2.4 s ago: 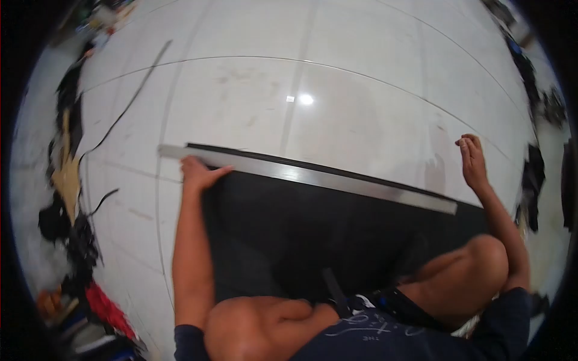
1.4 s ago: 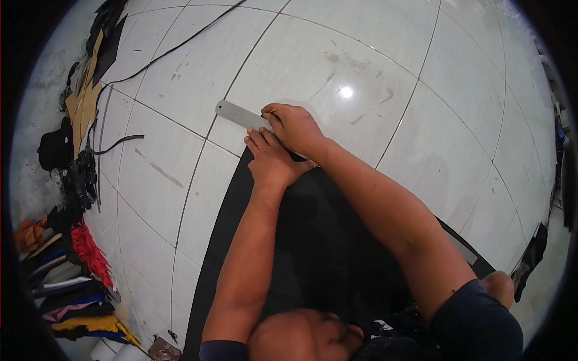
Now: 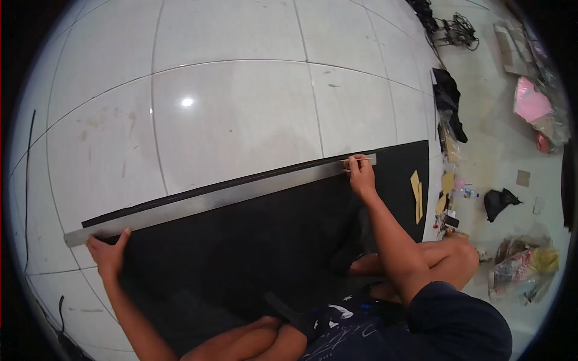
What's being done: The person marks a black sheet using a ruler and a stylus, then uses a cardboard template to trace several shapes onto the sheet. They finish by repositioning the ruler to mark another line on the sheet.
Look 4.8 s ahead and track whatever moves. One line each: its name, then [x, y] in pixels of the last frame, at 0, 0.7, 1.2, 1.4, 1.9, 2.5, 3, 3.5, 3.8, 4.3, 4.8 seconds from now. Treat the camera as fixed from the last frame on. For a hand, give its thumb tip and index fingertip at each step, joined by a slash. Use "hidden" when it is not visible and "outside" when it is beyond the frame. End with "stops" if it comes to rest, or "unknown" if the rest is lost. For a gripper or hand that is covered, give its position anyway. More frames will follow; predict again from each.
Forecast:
long steel ruler: [221, 197] [223, 198] [201, 202] [201, 202] [201, 202] [213, 197] [287, 191] [365, 165] [377, 160] [372, 159] [372, 160]
thin gold stylus: [356, 160] [374, 157] [223, 202] [137, 228] [130, 231] [370, 168] [376, 184] [413, 160] [416, 152] stops
left hand: [126, 231]/[89, 234] [126, 232]/[88, 236] [128, 232]/[88, 237] [128, 232]/[90, 235] [128, 233]/[89, 237] [128, 233]/[93, 233] [177, 251]/[130, 237] [315, 220]/[282, 189] [339, 197]/[317, 174] [322, 177]/[313, 165] [312, 181]/[304, 168]
right hand: [352, 157]/[351, 159] [370, 153]/[370, 155] [210, 207]/[208, 204] [148, 226]/[144, 222] [134, 229]/[130, 225] [370, 175]/[364, 168] [371, 188]/[371, 179] [410, 156]/[413, 155] [415, 150]/[416, 148] stops

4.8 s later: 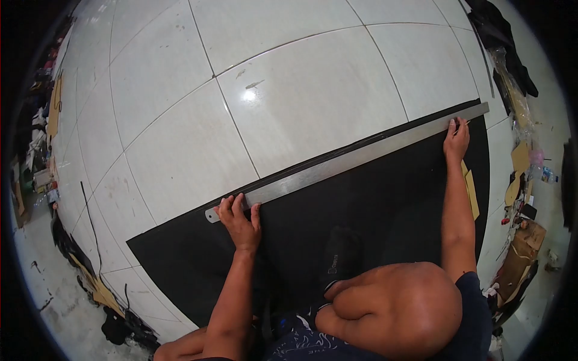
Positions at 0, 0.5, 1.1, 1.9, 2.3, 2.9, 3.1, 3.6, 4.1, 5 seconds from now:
long steel ruler: [350, 161] [343, 164] [354, 159] [368, 153] [376, 151] stops
thin gold stylus: [460, 124] [459, 124] [460, 125] [461, 125] [451, 123] [364, 149] [364, 150] [445, 118] [477, 106] [484, 102]
left hand: [255, 205]/[240, 195] [257, 204]/[239, 194] [256, 204]/[240, 195] [254, 204]/[240, 195] [329, 211]/[321, 182] [367, 203]/[356, 167] [367, 202]/[357, 167] [372, 198]/[361, 160] stops
right hand: [452, 120]/[458, 117] [452, 120]/[457, 118] [451, 122]/[456, 118] [452, 123]/[456, 119] [449, 126]/[447, 120] [360, 150]/[360, 145] [360, 152]/[360, 148] [443, 116]/[442, 117] [472, 101]/[472, 104] [483, 97]/[483, 98]

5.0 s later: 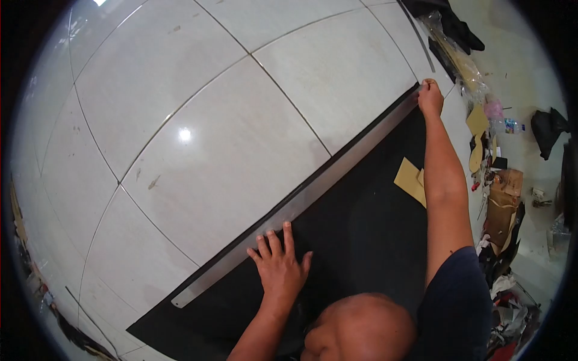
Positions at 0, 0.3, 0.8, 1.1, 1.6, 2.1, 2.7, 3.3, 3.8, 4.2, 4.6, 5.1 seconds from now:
long steel ruler: [310, 194] [310, 194] [310, 194] [289, 212] [234, 177] [204, 152] [130, 219] stops
thin gold stylus: [424, 86] [413, 103] [279, 226] [299, 228] [253, 204] [411, 191] [233, 282] [214, 340] [186, 349] [180, 351] [146, 347] [143, 341]
wide cardboard template: [413, 181] [413, 181] [413, 181] [413, 181] [413, 181] [420, 188] [212, 277] [201, 342] [193, 357] [183, 354] [164, 353] [160, 349]
left hand: [307, 252]/[283, 223] [308, 254]/[285, 224] [305, 258]/[283, 228] [296, 271]/[275, 243] [225, 251]/[198, 228] [176, 234]/[156, 212] [182, 291]/[211, 283] outside/[185, 356] outside [193, 356]/[185, 357] [170, 352]/[165, 354] [171, 353]/[164, 355]
right hand: [422, 80]/[422, 80] [407, 99]/[408, 100] [276, 230]/[276, 221] [289, 236]/[287, 227] [252, 212]/[251, 201] [410, 196]/[411, 186] [229, 289]/[216, 287] [236, 350]/[228, 346] [203, 352]/[195, 349] [189, 353]/[177, 353] [154, 350]/[143, 348] [146, 344]/[139, 341]

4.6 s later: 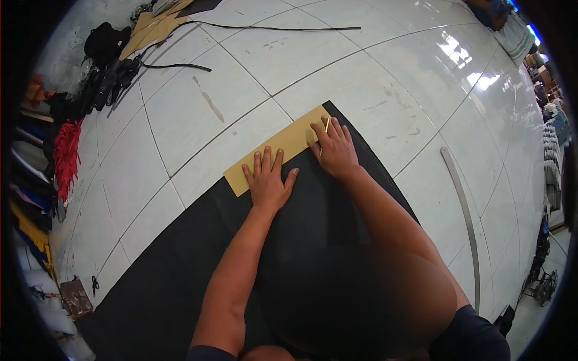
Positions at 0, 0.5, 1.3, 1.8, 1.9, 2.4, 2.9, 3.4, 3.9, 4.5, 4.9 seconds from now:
thin gold stylus: [324, 134] [330, 133] [332, 131] [331, 131] [331, 132] [330, 132] [329, 134] [246, 151] [231, 177] [234, 186] [234, 186]
wide cardboard template: [278, 149] [286, 144] [292, 140] [292, 141] [292, 141] [291, 142] [284, 147] stops
right hand: [311, 143]/[316, 124] [320, 133]/[326, 123] [321, 131]/[325, 123] [322, 131]/[325, 124] [322, 131]/[325, 124] [320, 132]/[323, 124] [318, 132]/[321, 124] [237, 148]/[231, 140] [228, 179]/[230, 174] [235, 187]/[233, 181] [236, 185]/[234, 181]

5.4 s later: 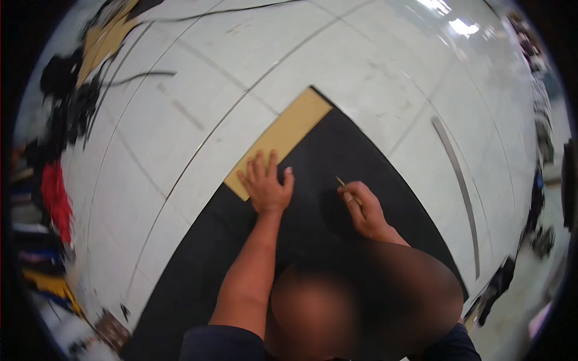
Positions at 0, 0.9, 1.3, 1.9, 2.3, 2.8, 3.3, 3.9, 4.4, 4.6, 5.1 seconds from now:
thin gold stylus: [350, 192] [403, 347] [351, 351] [392, 324] [401, 319] [401, 318] [451, 289] [453, 273] [454, 273] [454, 273] [457, 280]
wide cardboard template: [278, 142] [375, 212] [414, 284] [416, 293] [421, 285] stops
left hand: [287, 170]/[273, 152] [377, 247]/[373, 218] [406, 304]/[413, 290] [421, 302]/[430, 292] [434, 286]/[444, 275] [435, 285]/[445, 273] [435, 286]/[446, 275] [435, 285]/[446, 273] [432, 290]/[445, 274] [429, 295]/[445, 273] [429, 294]/[446, 273]
right hand: [345, 195]/[342, 190] [401, 348]/[400, 345] [348, 357]/[346, 354] [387, 326]/[393, 322] [396, 322]/[401, 317] [394, 321]/[401, 315] [443, 293]/[449, 291] [448, 275]/[449, 276] [448, 275]/[449, 277] [447, 275]/[449, 276] [452, 279]/[458, 275]

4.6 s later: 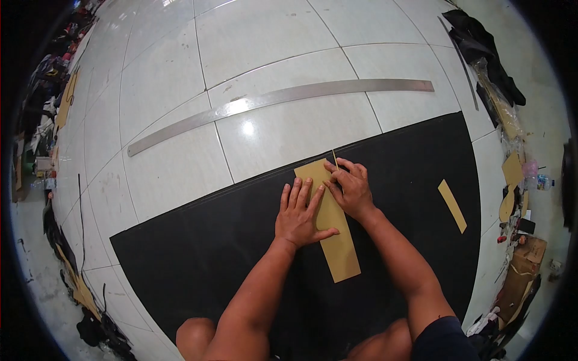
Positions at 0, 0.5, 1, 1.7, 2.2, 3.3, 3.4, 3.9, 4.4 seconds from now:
thin gold stylus: [337, 165] [351, 168] [391, 263] [371, 281] [369, 282] [459, 234] [462, 242] [475, 237] [473, 235]
wide cardboard template: [330, 221] [330, 221] [330, 221] [330, 221] [330, 221] [371, 225] [386, 222] [440, 195] [460, 169]
narrow curved cardboard strip: [453, 206] [453, 206] [453, 206] [453, 206] [453, 206] [453, 205] [457, 210] [477, 250] [477, 250]
left hand: [338, 231]/[322, 186] [337, 230]/[320, 186] [337, 230]/[323, 185] [336, 228]/[322, 188] [337, 231]/[320, 188] [379, 226]/[375, 195] [396, 223]/[392, 193] [449, 198]/[446, 167] [470, 170]/[465, 142]
right hand: [328, 183]/[334, 180] [336, 180]/[339, 164] [390, 264]/[385, 256] [370, 284]/[369, 277] [367, 283]/[367, 278] [456, 237]/[461, 230] [461, 239]/[465, 233] [468, 239]/[471, 235] [467, 238]/[469, 233]

